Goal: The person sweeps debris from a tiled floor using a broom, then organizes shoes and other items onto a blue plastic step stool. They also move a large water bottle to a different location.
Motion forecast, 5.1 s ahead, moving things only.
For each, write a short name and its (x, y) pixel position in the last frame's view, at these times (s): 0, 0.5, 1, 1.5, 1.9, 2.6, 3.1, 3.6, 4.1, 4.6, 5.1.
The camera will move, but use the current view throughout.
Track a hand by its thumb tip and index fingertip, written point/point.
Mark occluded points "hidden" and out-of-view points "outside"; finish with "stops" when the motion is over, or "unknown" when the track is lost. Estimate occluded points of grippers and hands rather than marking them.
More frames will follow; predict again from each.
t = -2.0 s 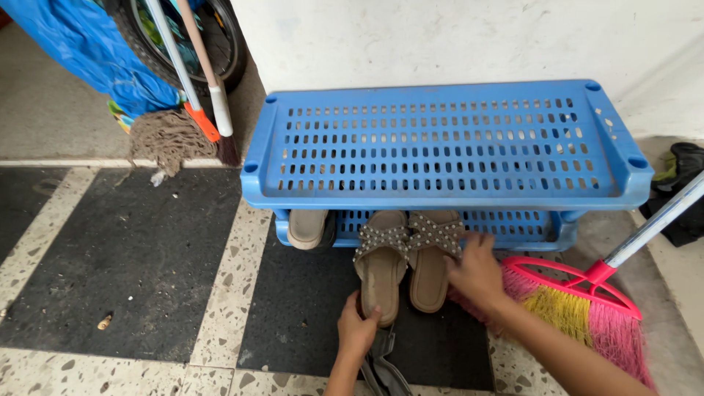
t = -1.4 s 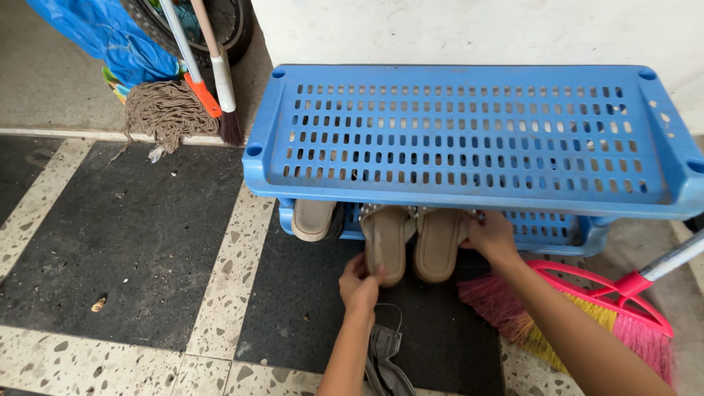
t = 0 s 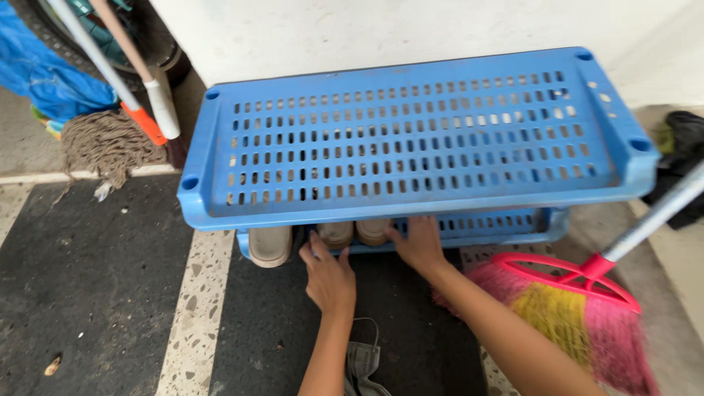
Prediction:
black and neon green sneaker: hidden outside outside outside outside outside (510, 280) (455, 255) (430, 226) (453, 224) (453, 224)
left hand: (348, 249)/(313, 233) (396, 274)/(375, 259) (479, 301)/(462, 268) (611, 345)/(615, 306) outside (683, 333)/(683, 310) (507, 350)/(530, 306) (467, 311)/(459, 288) (419, 245)/(424, 228) (532, 276)/(543, 251) (685, 330)/outside
right hand: (386, 228)/(401, 199) (463, 270)/(459, 229) outside outside outside outside (551, 370)/(539, 352) (485, 322)/(471, 295) (560, 321)/(539, 290) outside outside

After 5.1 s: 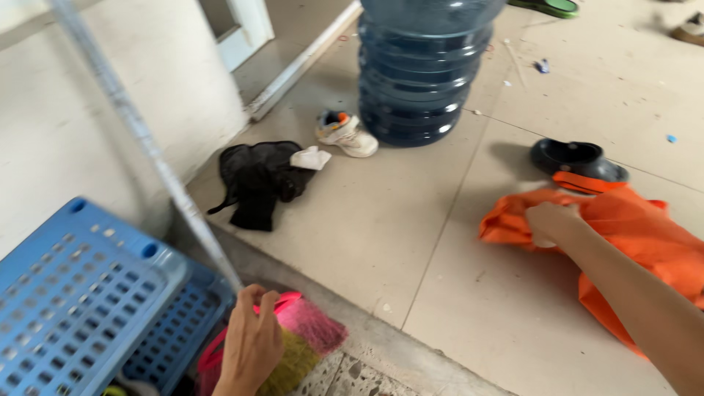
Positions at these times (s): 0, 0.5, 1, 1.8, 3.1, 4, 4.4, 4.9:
orange fabric bag: (611, 242) (531, 253) (531, 253) (531, 253) (531, 253) hidden hidden hidden
plain dark gray clog: (577, 162) (572, 155) (561, 166) (86, 328) (101, 275) stops
bundle of black cloth with white sock: (264, 178) (264, 178) (264, 178) (264, 178) (264, 178) (280, 181) (281, 186) (288, 183)
left hand: (272, 319)/(275, 295) (313, 285)/(319, 269) (296, 309)/(301, 288) outside outside (236, 385)/(231, 370) (248, 346)/(244, 334) (297, 236)/(280, 221)
right hand: (534, 247)/(535, 231) (524, 169)/(542, 138) (531, 185)/(543, 174) (213, 318)/(180, 322) (187, 298)/(176, 287) (310, 175)/(323, 175) (345, 175)/(328, 162) (326, 183)/(322, 176)

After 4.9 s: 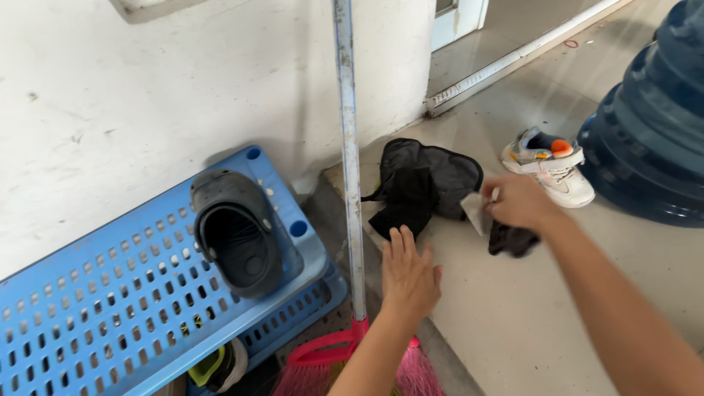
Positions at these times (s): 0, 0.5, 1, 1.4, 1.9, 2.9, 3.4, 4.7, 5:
plain dark gray clog: (235, 232) (235, 232) (235, 232) (235, 232) (235, 232) (60, 260) (144, 270) (71, 49) (71, 49)
bundle of black cloth with white sock: (445, 192) (442, 188) (465, 215) (420, 299) (394, 340) (183, 104) (234, 175) stops
left hand: (439, 266)/(424, 239) (438, 259)/(409, 223) (415, 322)/(395, 265) (421, 372)/(401, 284) (333, 394)/(334, 322) (143, 284)/(70, 258) (212, 292)/(154, 260) outside unknown
right hand: (491, 209)/(488, 198) (458, 229)/(453, 198) (508, 172)/(511, 154) (436, 288)/(425, 244) (418, 304)/(425, 234) (210, 117)/(178, 99) (285, 221)/(246, 198) outside outside

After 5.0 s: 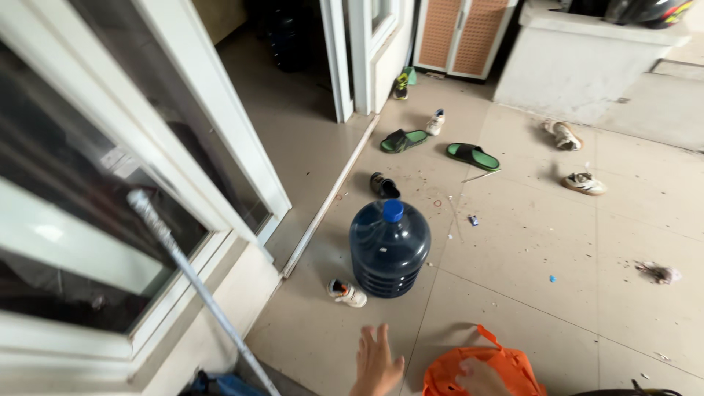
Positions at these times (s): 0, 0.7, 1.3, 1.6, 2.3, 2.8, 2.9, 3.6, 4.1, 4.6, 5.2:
dark clog with brown pattern: (384, 186) (384, 186) (384, 186) (384, 186) (377, 188) (359, 174) (350, 168) (306, 300) outside outside outside
left hand: (399, 361)/(383, 325) (377, 237)/(371, 207) (364, 192)/(356, 176) (371, 188)/(358, 177) (368, 204)/(356, 199) (369, 183)/(339, 181) (366, 177)/(330, 176) (334, 294)/(327, 328) outside outside outside
right hand: (469, 365)/(478, 358) (433, 241)/(441, 231) (412, 189)/(414, 183) (398, 180)/(397, 177) (377, 194)/(376, 193) (371, 184)/(365, 188) (360, 180)/(356, 185) (311, 291)/(314, 291) outside outside outside

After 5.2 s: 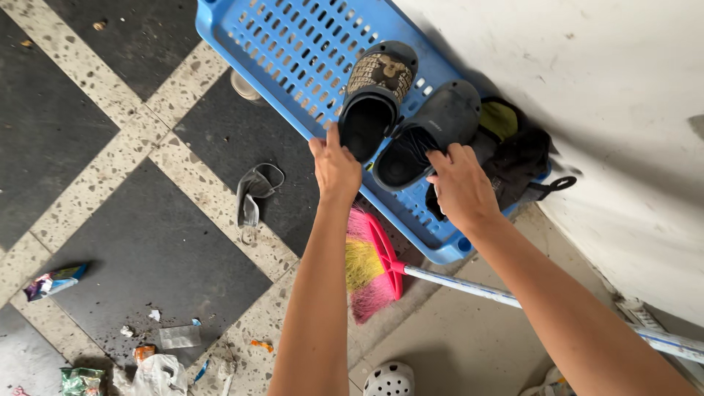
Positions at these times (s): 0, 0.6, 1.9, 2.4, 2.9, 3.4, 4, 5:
plain dark gray clog: (429, 134) (472, 131) (472, 131) (472, 131) (472, 131) hidden hidden hidden
dark clog with brown pattern: (375, 99) (410, 92) (410, 92) (410, 92) (410, 92) hidden hidden hidden
left hand: (344, 152)/(332, 120) (377, 226)/(378, 200) outside outside outside outside outside outside
right hand: (430, 180)/(430, 157) (495, 264)/(483, 232) outside outside outside outside outside outside

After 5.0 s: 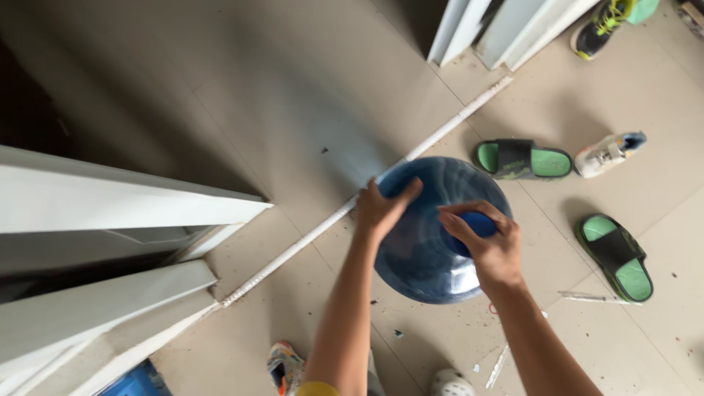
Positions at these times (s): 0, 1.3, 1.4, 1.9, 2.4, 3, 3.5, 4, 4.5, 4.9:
large blue water bottle: (442, 229) (387, 299) (384, 298) (379, 278) (368, 266) (370, 260) (381, 268) (392, 254) (402, 255) (404, 278)
left hand: (420, 185)/(380, 182) (336, 336)/(320, 330) (332, 336)/(319, 331) (318, 302)/(317, 307) (307, 289)/(308, 295) (308, 294)/(313, 292) (320, 291)/(323, 298) (348, 288)/(347, 297) (361, 285)/(362, 297) (366, 316)/(365, 331)
right hand: (444, 220)/(447, 214) outside/(405, 383) outside/(398, 380) (377, 347)/(376, 329) (352, 318)/(353, 298) (374, 286)/(371, 244) (349, 280)/(351, 260) (399, 283)/(382, 241) (429, 292)/(414, 253) (429, 318)/(398, 269)

